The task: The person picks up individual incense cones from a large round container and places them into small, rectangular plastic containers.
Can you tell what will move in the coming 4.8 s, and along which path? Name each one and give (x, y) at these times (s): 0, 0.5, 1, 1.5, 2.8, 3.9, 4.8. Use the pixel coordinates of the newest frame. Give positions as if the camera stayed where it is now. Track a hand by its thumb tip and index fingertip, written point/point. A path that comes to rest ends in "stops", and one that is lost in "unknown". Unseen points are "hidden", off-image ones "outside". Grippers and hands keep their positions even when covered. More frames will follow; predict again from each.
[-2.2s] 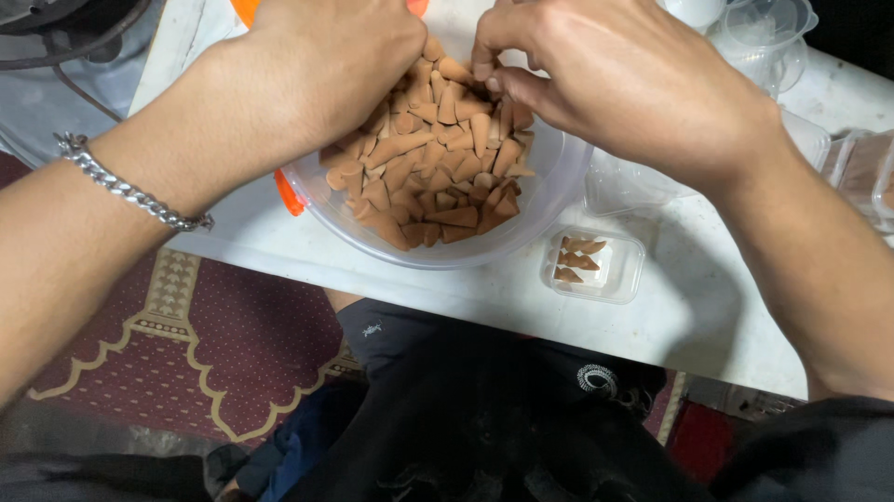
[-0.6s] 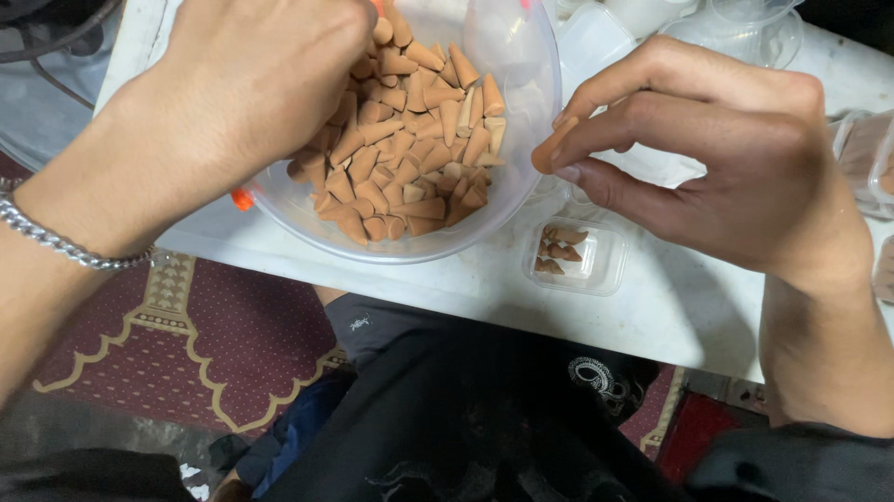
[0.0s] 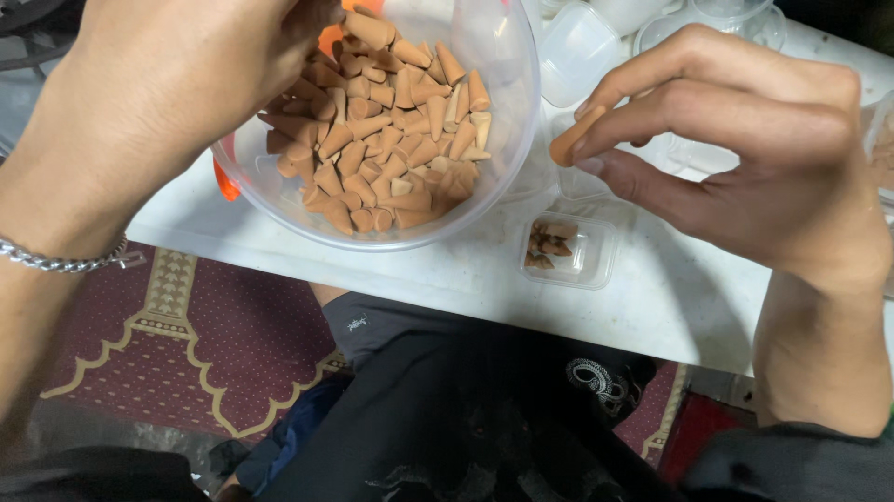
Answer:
brown incense cone: (574, 138) (651, 162) (644, 248) (567, 263) hidden (561, 264) (561, 264)
brown incense cone: hidden hidden (608, 231) (606, 241) (605, 229) hidden (583, 232)
right hand: (572, 136)/(573, 145) (642, 163)/(674, 131) (659, 261)/(656, 238) (585, 271)/(573, 264) (685, 258)/(684, 251) (668, 258)/(666, 248) (602, 171)/(616, 162)

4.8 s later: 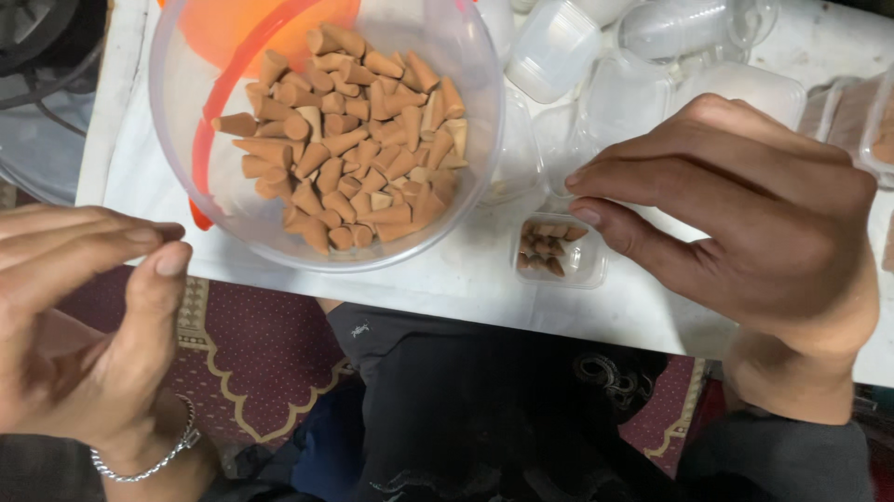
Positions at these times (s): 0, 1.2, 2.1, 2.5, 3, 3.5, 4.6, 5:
brown incense cone: hidden hidden (419, 132) (526, 203) (547, 199) (599, 193) (595, 251) (573, 254)
brown incense cone: hidden hidden hidden hidden hidden hidden (610, 209) (642, 265)
left hand: (168, 233)/(132, 247) (260, 68)/(240, 69) (260, 142)/(243, 189) (271, 169)/(262, 180) (251, 163)/(248, 201) (265, 192)/(273, 183) (502, 207)/(492, 196) (643, 268)/(616, 247)
right hand: (566, 190)/(580, 180) (388, 122)/(364, 129) (447, 112)/(443, 118) (570, 206)/(582, 190) (619, 214)/(623, 192) (630, 224)/(632, 191) (605, 268)/(594, 248) (580, 258)/(572, 253)

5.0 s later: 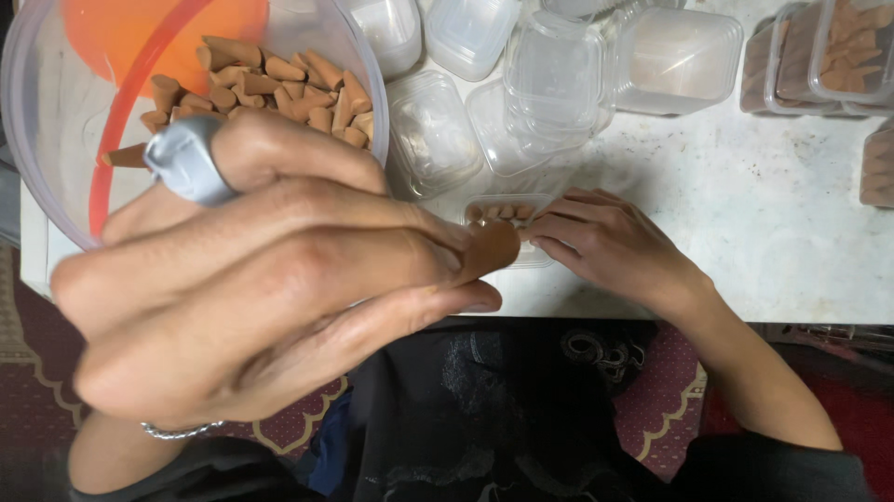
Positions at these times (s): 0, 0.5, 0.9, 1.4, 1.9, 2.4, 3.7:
brown incense cone: (489, 250) (532, 245) hidden hidden hidden hidden (522, 251)
left hand: (436, 260)/(460, 233) (519, 268)/(521, 259) (535, 241)/(538, 229) (556, 255)/(550, 249) (545, 242)/(533, 250) (535, 264)/(527, 253) (42, 344)/(22, 352)
right hand: (533, 236)/(524, 232) (532, 232)/(525, 231) (563, 218)/(562, 217) (604, 198)/(603, 194) (602, 200)/(603, 196) (603, 197)/(603, 190) (361, 125)/(367, 120)

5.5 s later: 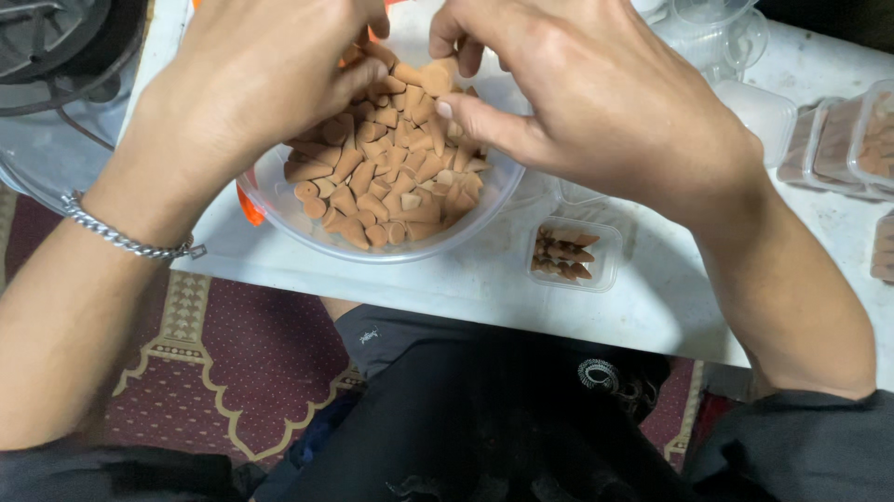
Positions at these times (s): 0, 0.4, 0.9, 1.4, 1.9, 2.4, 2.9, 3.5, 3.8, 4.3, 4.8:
brown incense cone: (437, 78) (539, 148) (619, 206) (669, 228) (625, 241) (599, 248) (602, 246) stops
brown incense cone: hidden hidden hidden hidden (586, 203) (603, 281) (583, 272) (580, 268) (599, 254) (607, 260) hidden
left hand: (368, 69)/(347, 58) (373, 101)/(358, 89) (369, 87)/(360, 79) (384, 67)/(377, 58) (593, 211)/(585, 180) (613, 290)/(609, 265) (589, 277)/(584, 258) (589, 276)/(578, 260) (609, 268)/(590, 252) (617, 245)/(620, 240) (588, 247)/(601, 247)
right hand: (455, 102)/(455, 63) (537, 150)/(555, 126) (622, 224)/(636, 187) (682, 244)/(689, 213) (638, 256)/(624, 233) (609, 258)/(609, 248) (601, 253)/(603, 253) (611, 255)/(611, 254) (625, 258)/(626, 240) (629, 261)/(629, 251) (607, 268)/(605, 269)

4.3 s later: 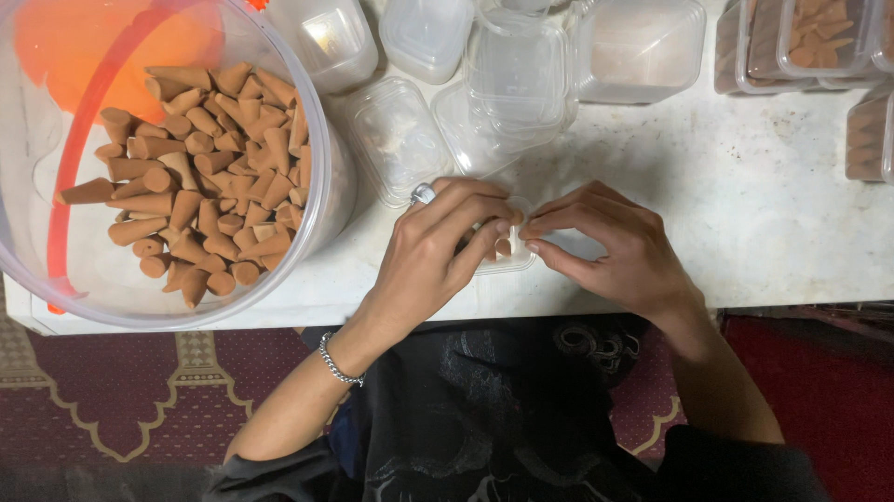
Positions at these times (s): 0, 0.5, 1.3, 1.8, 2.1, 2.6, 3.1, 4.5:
brown incense cone: (503, 244) hidden hidden hidden (525, 255) stops
right hand: (532, 238)/(524, 230) (527, 243)/(524, 245) (526, 245)/(534, 252) (529, 246)/(539, 247) (536, 237)/(543, 230) (523, 249)/(548, 251) stops

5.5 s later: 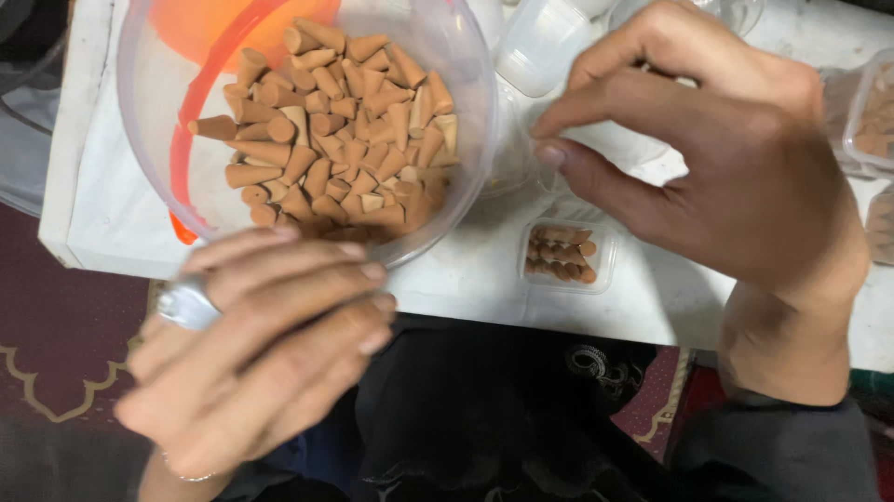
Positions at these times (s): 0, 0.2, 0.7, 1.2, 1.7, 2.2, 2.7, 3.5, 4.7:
brown incense cone: hidden hidden hidden hidden (336, 119) (497, 166) (672, 242) (633, 271) (599, 264)
left hand: (386, 344)/(392, 313) (246, 198)/(243, 187) (140, 60)/(146, 64) (162, 32)/(162, 39) (219, 51)/(212, 60) (433, 233)/(401, 235) (606, 306)/(607, 297) (568, 297)/(596, 264) (585, 295)/(593, 248)
right hand: (536, 126)/(542, 130) (406, 88)/(412, 84) (367, 80)/(367, 80) (348, 113)/(354, 105) (360, 111)/(356, 116) (503, 163)/(506, 149) (679, 248)/(680, 234) (634, 289)/(635, 275) (613, 257)/(613, 253)

